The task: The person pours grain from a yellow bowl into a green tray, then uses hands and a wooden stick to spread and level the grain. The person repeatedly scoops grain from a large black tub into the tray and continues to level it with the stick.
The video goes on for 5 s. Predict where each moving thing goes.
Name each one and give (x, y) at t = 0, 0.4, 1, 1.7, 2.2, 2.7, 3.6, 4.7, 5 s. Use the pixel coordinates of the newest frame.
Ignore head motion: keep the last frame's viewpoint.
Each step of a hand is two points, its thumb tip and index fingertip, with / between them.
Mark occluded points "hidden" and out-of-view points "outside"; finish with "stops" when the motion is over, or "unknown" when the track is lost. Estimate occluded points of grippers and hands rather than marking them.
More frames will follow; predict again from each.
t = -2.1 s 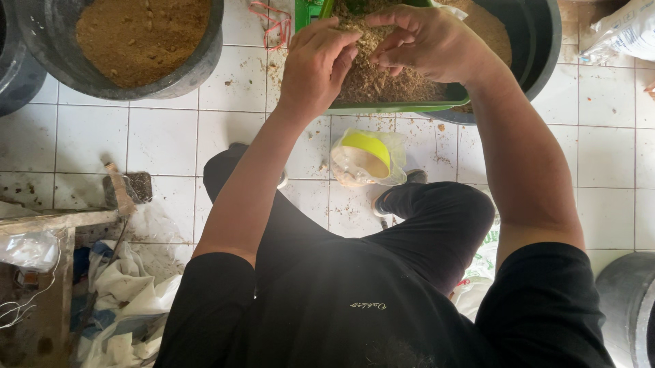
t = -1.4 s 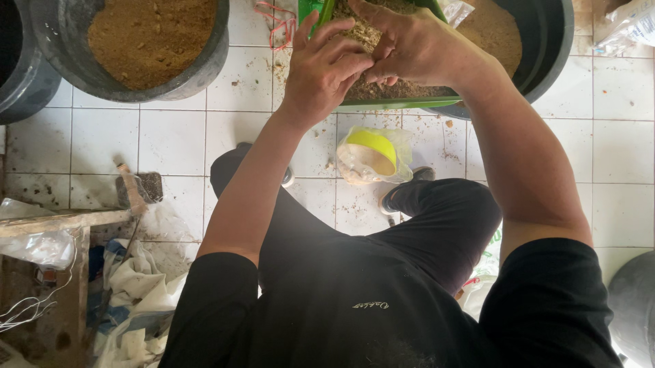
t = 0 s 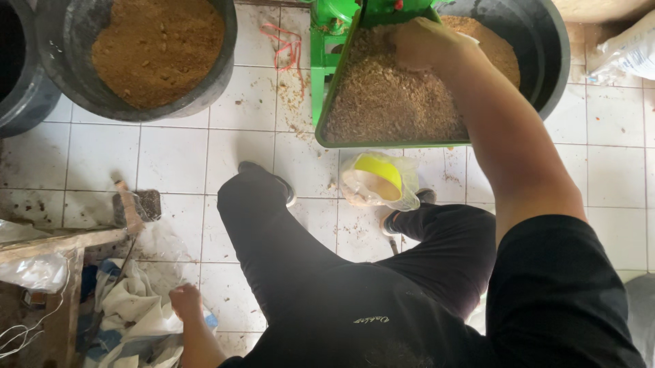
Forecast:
flat wooden stick: hidden hidden (444, 88) (444, 88) (448, 95) (514, 86) (588, 98) (444, 62) (453, 73)
left hand: (187, 275)/(185, 280) (192, 281)/(182, 289) (182, 196)/(152, 190) (308, 130)/(282, 99) (311, 130)/(286, 93) (341, 96)/(314, 54) (373, 75)/(358, 45) (380, 74)/(365, 47) (379, 75)/(364, 49)
right hand: (415, 54)/(396, 46) (403, 32)/(404, 33) unknown

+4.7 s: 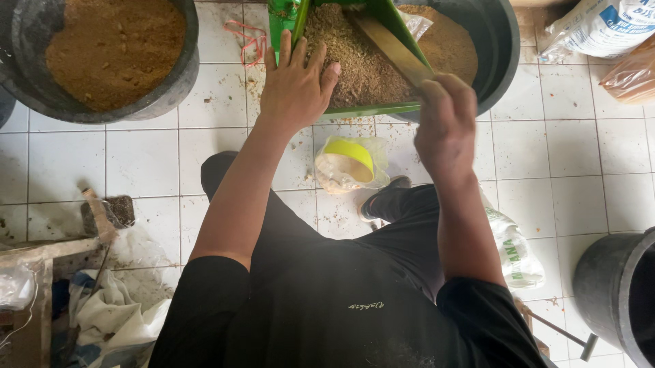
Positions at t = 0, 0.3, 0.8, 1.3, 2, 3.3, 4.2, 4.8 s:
flat wooden stick: (399, 53) (409, 64) (382, 61) (383, 55) (416, 64) (418, 71) (395, 55) (419, 72)
right hand: (425, 93)/(424, 85) (451, 103)/(453, 99) (415, 87)/(417, 80) (411, 101)/(413, 92) (452, 100)/(459, 97) (456, 114)/(472, 110) (428, 99)/(439, 91) (458, 120)/(467, 117)

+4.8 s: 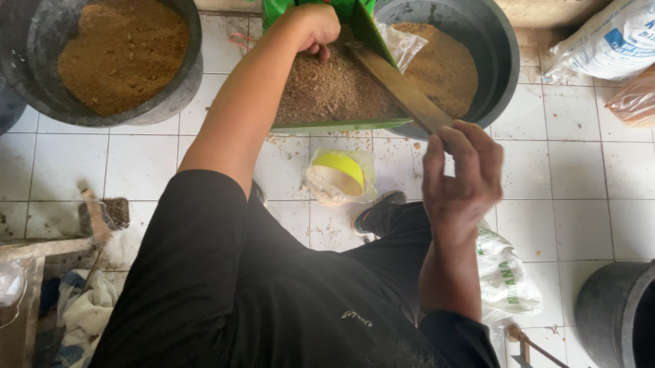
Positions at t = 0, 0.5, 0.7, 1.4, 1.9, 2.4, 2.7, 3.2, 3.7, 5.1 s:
flat wooden stick: (405, 92) (378, 71) (369, 71) (422, 93) (374, 68) (354, 58) (356, 60) (403, 85) (406, 95) (382, 75)
left hand: (323, 32)/(327, 28) (306, 47)/(309, 30) (313, 74)/(319, 55) (312, 78)/(316, 57) (314, 75)/(317, 54) (312, 75)/(317, 52) (312, 77)/(317, 54) (318, 49)/(316, 49) (321, 28)/(319, 28) (308, 34)/(310, 24)
right hand: (434, 135)/(443, 133) (397, 111)/(405, 102) (383, 110)/(389, 100) (459, 122)/(471, 124) (406, 108)/(411, 105) (373, 106)/(376, 98) (376, 108)/(380, 100) (438, 135)/(443, 133) (428, 142)/(437, 136) (393, 119)/(400, 109)

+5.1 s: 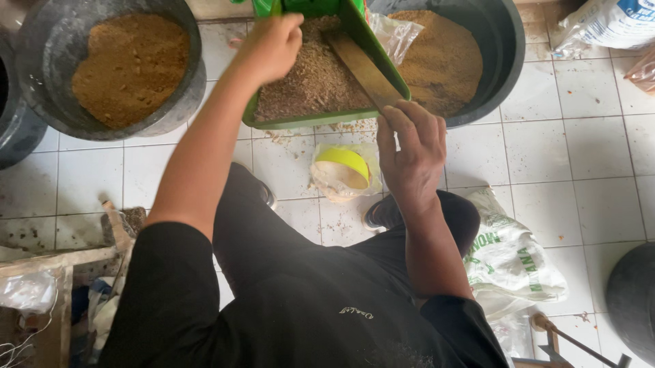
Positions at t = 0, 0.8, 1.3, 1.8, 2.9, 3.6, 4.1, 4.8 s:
flat wooden stick: (366, 74) (346, 62) (366, 77) (370, 80) (343, 67) (326, 63) (335, 60) (341, 66)
left hand: (294, 36)/(297, 26) (299, 73)/(301, 54) (298, 76)/(298, 55) (298, 77)/(297, 55) (297, 79)/(299, 58) (299, 84)/(301, 61) stops
right hand: (382, 116)/(387, 106) (361, 108)/(363, 98) (396, 111)/(401, 110) (416, 107)/(417, 109) (373, 113)/(375, 106) (353, 109)/(352, 100) (360, 109)/(360, 99) (365, 110)/(367, 102)

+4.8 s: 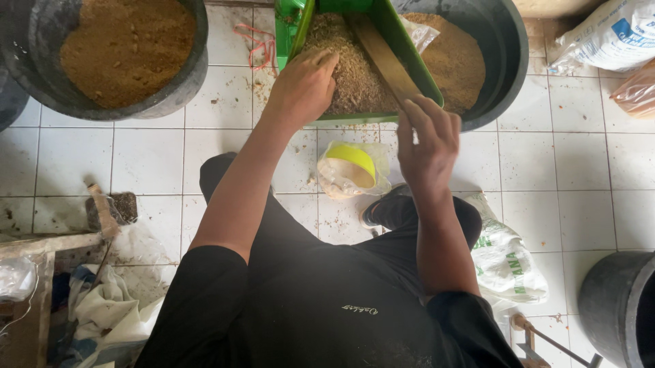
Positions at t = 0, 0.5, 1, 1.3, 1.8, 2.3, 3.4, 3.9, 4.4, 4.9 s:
flat wooden stick: (386, 61) (441, 86) (475, 111) (434, 84) (398, 65) (372, 52) (381, 47) (383, 61) (372, 49) (393, 63)
left hand: (329, 75)/(333, 51) (329, 36)/(328, 38) (338, 31)/(337, 35) (338, 22)/(343, 22) (325, 45)/(328, 32) (323, 57)/(326, 39) (323, 63)/(328, 45) stops
right hand: (405, 109)/(410, 101) (481, 145)/(485, 141) (518, 157)/(525, 160) (458, 126)/(469, 121) (413, 108)/(420, 101) (390, 105)/(394, 96) (394, 101)/(398, 91) (402, 100)/(407, 92) (389, 102)/(392, 93) (406, 105)/(412, 96)

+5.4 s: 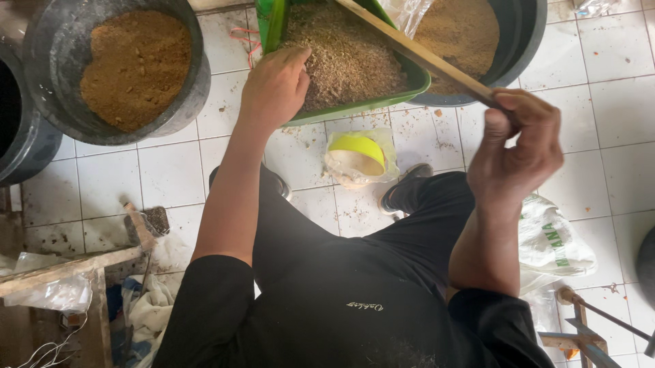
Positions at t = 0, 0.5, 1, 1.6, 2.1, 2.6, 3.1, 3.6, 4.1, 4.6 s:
flat wooden stick: (425, 56) (534, 69) (486, 76) (477, 77) (474, 75) (472, 74) (471, 74) (469, 75) (470, 75) (464, 80)
left hand: (301, 71)/(305, 49) (300, 68)/(305, 48) (335, 27)/(324, 32) (327, 5)/(327, 5) (326, 24)/(322, 24) (323, 32)/(320, 34) (326, 25)/(327, 33) (311, 31)/(331, 21) (356, 14)/(343, 4) (336, 18)/(337, 10)
right hand: (487, 107)/(500, 103) (621, 129)/(600, 126) (524, 138)/(513, 134) (515, 131)/(507, 129) (512, 128)/(504, 127) stops

